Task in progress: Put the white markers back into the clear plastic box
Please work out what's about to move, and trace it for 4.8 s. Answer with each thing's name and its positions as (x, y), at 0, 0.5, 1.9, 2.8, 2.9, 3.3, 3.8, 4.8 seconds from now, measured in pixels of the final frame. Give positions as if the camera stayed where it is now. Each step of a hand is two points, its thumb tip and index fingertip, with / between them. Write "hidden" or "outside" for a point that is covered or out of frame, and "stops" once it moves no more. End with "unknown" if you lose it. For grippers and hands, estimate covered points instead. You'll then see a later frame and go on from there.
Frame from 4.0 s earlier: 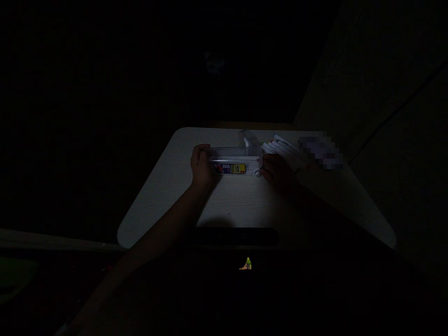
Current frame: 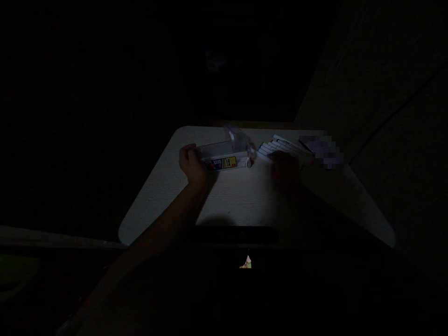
clear plastic box with hinged lid: (224, 156) (230, 164) (229, 165) (231, 165) (231, 165) (231, 166) (231, 164) (229, 163)
left hand: (191, 149)/(196, 146) (198, 153)/(205, 148) stops
right hand: (274, 164)/(268, 156) (255, 173)/(250, 171) (257, 173)/(256, 173) (259, 172)/(255, 171) (260, 172)/(255, 170) (259, 173)/(254, 169) (261, 172)/(257, 170) (267, 174)/(259, 166)

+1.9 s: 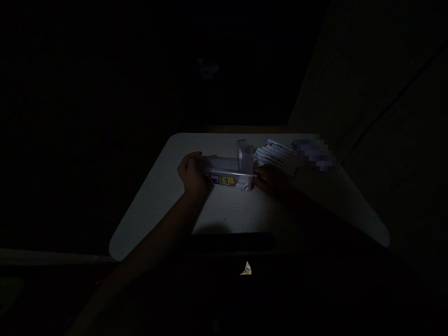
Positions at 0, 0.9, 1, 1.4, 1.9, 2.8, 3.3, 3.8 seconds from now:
right hand: (253, 178)/(253, 178) (256, 177)/(252, 176) (256, 177)/(252, 175) (255, 178)/(250, 175) (257, 177)/(253, 175) (264, 179)/(255, 171) (265, 178)/(257, 169) (253, 181)/(247, 173)

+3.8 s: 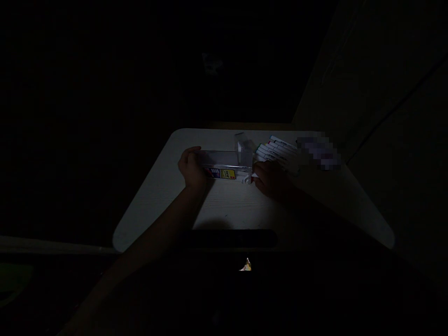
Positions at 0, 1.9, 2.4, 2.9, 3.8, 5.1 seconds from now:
right hand: (255, 178)/(248, 169) (279, 160)/(278, 145) (284, 160)/(284, 150) (269, 169)/(261, 162) (258, 179)/(253, 182) (256, 176)/(254, 174)

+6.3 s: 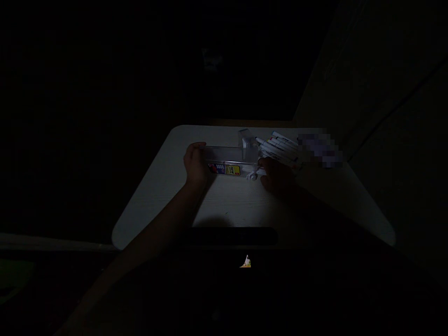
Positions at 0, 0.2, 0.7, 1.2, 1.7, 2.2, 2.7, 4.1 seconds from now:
clear plastic box with hinged lid: (230, 161) (231, 161) (223, 156) (220, 154) (223, 155) (225, 156) (228, 156) (229, 156)
white marker with red tip: (246, 168) (249, 157) hidden hidden hidden hidden hidden hidden
left hand: (201, 149)/(205, 146) (200, 148)/(204, 146) (192, 146)/(196, 146) (188, 145)/(192, 146) (191, 146)/(195, 146) unknown
right hand: (265, 175)/(257, 164) (270, 169)/(263, 157) (278, 161)/(278, 151) (260, 169)/(261, 154) (265, 167)/(270, 151) (264, 167)/(269, 152) (264, 167)/(270, 152) (260, 167)/(256, 156)

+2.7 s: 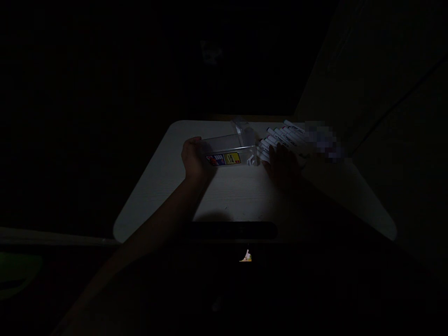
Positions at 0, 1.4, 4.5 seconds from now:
right hand: (265, 162)/(271, 146) (260, 161)/(256, 150) (270, 148)/(277, 124)

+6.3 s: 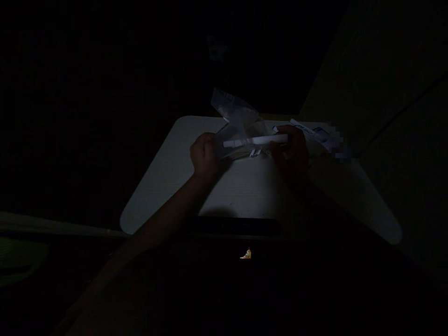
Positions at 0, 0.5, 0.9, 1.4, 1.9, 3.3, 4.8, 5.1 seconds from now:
white marker with blue tip: (258, 141) (258, 145) (256, 146) (247, 150) (247, 150) (247, 148) (242, 151) (241, 150)
right hand: (271, 144)/(275, 131) (274, 144)/(275, 131) (272, 146)/(274, 132) (271, 146)/(273, 132) (268, 155)/(267, 138) (271, 156)/(266, 144) unknown

